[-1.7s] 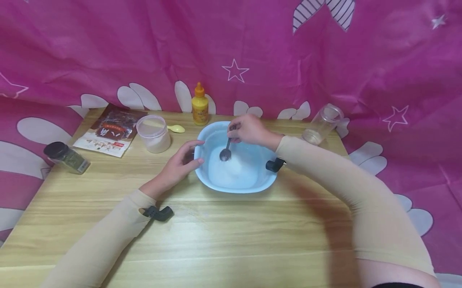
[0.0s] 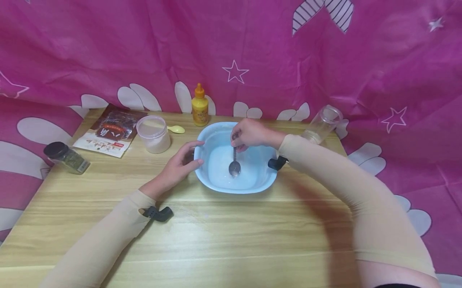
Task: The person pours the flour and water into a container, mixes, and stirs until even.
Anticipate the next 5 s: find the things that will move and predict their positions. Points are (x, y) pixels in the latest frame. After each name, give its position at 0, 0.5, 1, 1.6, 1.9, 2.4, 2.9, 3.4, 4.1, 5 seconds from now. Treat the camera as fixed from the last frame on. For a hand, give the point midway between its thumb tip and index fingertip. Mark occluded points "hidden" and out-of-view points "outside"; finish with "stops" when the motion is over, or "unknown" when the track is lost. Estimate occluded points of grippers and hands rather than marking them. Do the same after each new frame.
small dark metal spoon: (235, 159) (230, 154) (236, 142) (236, 146) (227, 144) (242, 167) (240, 139) (218, 158) (245, 148) (245, 168)
right hand: (227, 144) (224, 140) (229, 130) (229, 135) (221, 132) (231, 153) (229, 130) (212, 147) (236, 136) (233, 155)

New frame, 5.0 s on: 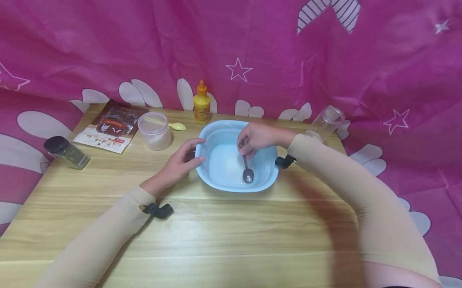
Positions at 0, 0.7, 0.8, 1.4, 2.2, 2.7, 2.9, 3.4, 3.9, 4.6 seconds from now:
small dark metal spoon: (246, 166) (220, 144) (227, 140) (232, 164) (235, 158) (241, 156) (234, 150) (238, 136) (224, 166) (241, 138)
right hand: (235, 154) (215, 136) (220, 134) (224, 152) (227, 144) (231, 142) (228, 138) (232, 126) (218, 151) (230, 129)

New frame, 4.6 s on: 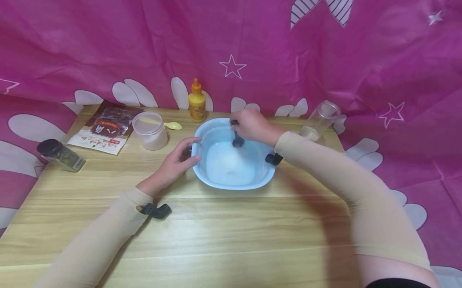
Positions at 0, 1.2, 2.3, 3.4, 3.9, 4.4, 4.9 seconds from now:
small dark metal spoon: (237, 136) (230, 140) (236, 159) (216, 165) (248, 162) (241, 137) (217, 142)
right hand: (225, 127) (222, 131) (227, 144) (210, 154) (237, 151) (230, 129) (211, 136)

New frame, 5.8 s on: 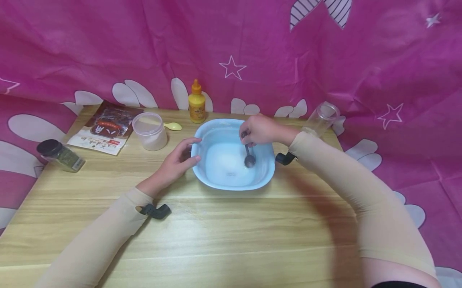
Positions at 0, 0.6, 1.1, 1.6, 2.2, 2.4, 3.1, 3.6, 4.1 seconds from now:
small dark metal spoon: (248, 152) (227, 147) (242, 143) (244, 136) (254, 135) (261, 133) (287, 130) (294, 138) (296, 144)
right hand: (237, 143) (223, 140) (235, 136) (239, 130) (253, 131) (261, 130) (292, 126) (298, 133) (296, 142)

